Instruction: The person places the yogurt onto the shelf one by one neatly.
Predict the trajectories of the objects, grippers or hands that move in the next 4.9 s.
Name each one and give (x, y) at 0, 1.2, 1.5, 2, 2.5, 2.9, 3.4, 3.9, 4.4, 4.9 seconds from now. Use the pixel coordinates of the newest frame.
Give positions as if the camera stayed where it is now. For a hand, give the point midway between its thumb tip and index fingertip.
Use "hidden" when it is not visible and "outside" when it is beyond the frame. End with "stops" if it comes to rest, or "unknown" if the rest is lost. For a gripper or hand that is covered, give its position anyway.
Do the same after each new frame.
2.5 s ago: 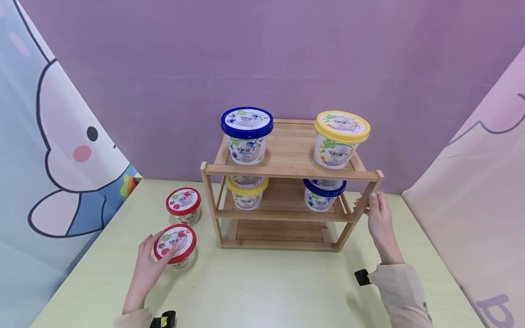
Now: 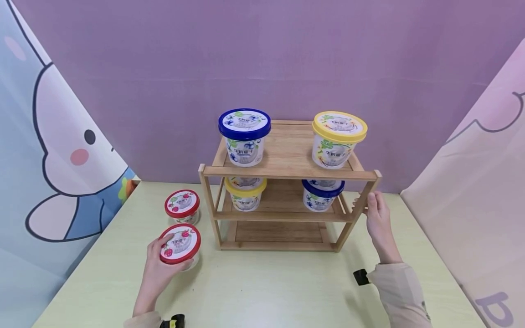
red-lidded strawberry yogurt cup: (180, 247) (222, 248) (238, 246) (268, 248) (292, 248) (302, 246) (310, 242) (313, 237) (313, 234) (314, 231)
left hand: (179, 245) (223, 250) (238, 250) (268, 252) (292, 252) (303, 249) (310, 244) (311, 233) (311, 225) (314, 223)

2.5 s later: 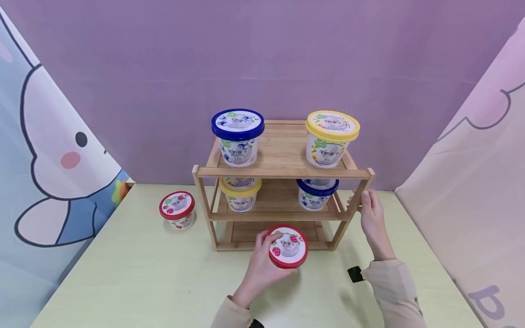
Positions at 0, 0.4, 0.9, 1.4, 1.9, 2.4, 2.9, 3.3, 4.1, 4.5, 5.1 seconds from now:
red-lidded strawberry yogurt cup: (287, 248) (297, 245) (305, 241) (309, 236) (308, 233) stops
left hand: (288, 251) (299, 248) (306, 243) (307, 232) (306, 224) (310, 222) (310, 220) (310, 220) (306, 220) (302, 226) (293, 241)

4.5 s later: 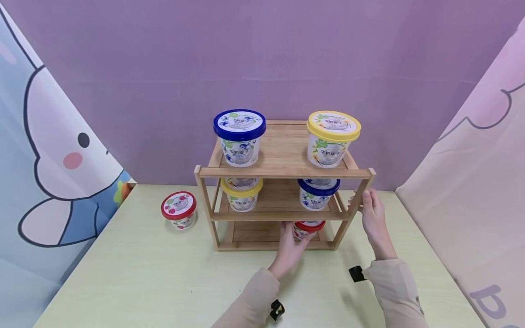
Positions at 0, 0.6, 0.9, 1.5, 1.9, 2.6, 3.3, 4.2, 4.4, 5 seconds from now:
left hand: (303, 226) (294, 241) (281, 239) (243, 242) (218, 241) (187, 228) (180, 217) (180, 208) stops

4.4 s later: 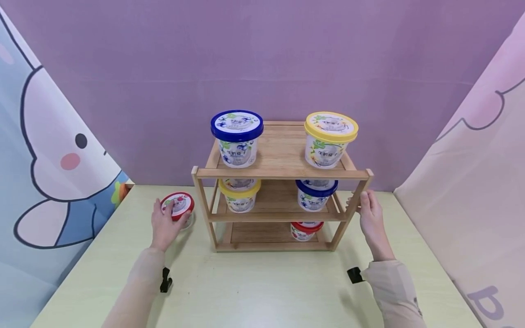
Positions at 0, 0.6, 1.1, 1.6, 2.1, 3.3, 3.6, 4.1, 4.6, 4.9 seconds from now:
red-lidded strawberry yogurt cup: (178, 210) (179, 211) (180, 211) (180, 211) (181, 211) (175, 216) (174, 217) (172, 226) (175, 241) (188, 248)

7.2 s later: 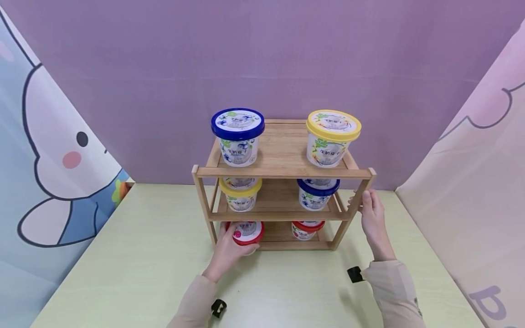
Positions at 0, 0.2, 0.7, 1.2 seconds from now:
left hand: (248, 231) (248, 226) (247, 220) (247, 218)

